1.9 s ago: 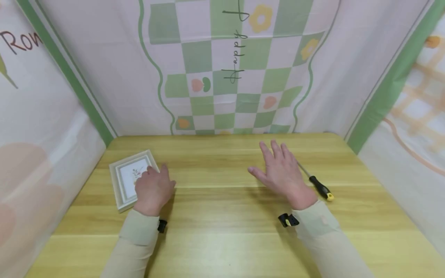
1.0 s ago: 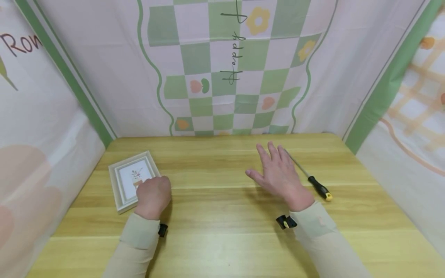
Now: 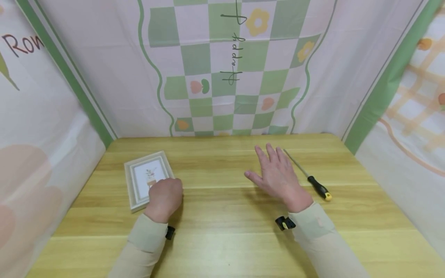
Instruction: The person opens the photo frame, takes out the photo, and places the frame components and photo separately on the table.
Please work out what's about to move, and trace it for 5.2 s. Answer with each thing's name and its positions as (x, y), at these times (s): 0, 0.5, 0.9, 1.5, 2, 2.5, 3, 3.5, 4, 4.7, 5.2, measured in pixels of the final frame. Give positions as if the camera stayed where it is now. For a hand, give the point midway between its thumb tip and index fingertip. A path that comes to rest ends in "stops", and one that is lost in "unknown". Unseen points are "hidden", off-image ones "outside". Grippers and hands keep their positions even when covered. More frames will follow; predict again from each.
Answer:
white photo frame: (150, 180) (159, 179) (169, 180) (183, 180) (195, 180) (202, 182) (211, 182) (217, 183) (220, 183) (222, 184) (228, 183)
left hand: (184, 193) (192, 195) (201, 196) (213, 199) (224, 202) (231, 204) (240, 207) (247, 207) (248, 208) (219, 200) (227, 203)

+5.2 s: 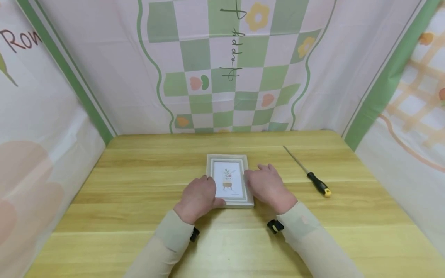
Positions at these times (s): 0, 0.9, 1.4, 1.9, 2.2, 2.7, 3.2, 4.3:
white photo frame: (228, 179) (235, 178) stops
left hand: (227, 199) (233, 197) (235, 197) stops
right hand: (257, 175) (267, 178) (269, 178) (269, 178) (270, 177) (271, 176) (270, 183) (269, 183)

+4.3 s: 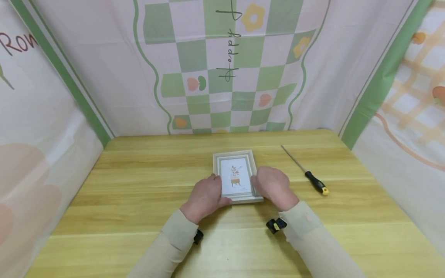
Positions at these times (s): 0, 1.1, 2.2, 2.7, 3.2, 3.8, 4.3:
white photo frame: (236, 176) (233, 170) (227, 168) (224, 164) (217, 159) (213, 167) (212, 167)
left hand: (235, 194) (243, 187) (249, 190) (240, 179) (230, 171) (216, 168) (209, 169)
right hand: (267, 182) (261, 161) (252, 161) (252, 155) (251, 163) (250, 168) (248, 172)

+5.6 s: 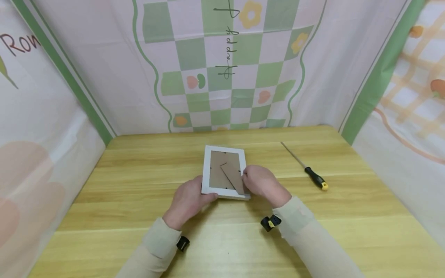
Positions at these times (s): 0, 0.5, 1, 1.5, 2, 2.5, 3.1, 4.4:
white photo frame: (225, 171) (229, 174) (231, 175) stops
left hand: (222, 189) (224, 198) (225, 201) (229, 199) (231, 195) (232, 196) (232, 189) (234, 189)
right hand: (254, 179) (258, 179) (262, 184) (265, 185) (265, 183) (268, 185) (265, 184) (308, 166)

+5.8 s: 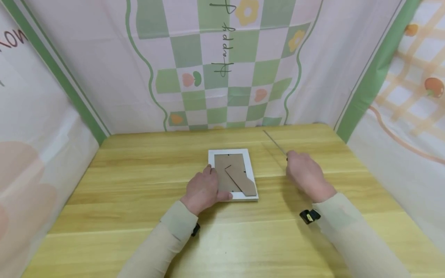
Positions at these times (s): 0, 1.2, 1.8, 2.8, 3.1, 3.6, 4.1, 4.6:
screwdriver with black and yellow handle: (287, 157) (260, 169) (254, 173) (261, 155) (261, 161) (259, 162) (262, 161) (263, 150)
right hand: (300, 162) (267, 172) (263, 176) (266, 156) (269, 162) (267, 164) (270, 164) (270, 153)

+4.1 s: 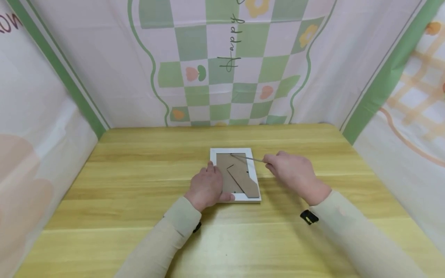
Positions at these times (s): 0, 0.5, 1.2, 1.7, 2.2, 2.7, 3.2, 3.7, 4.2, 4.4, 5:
screwdriver with black and yellow handle: (268, 162) (270, 151) (270, 149) (271, 158) (271, 154) (269, 149) (266, 145) stops
right hand: (276, 165) (276, 154) (276, 150) (278, 159) (278, 156) (278, 152) (275, 146) stops

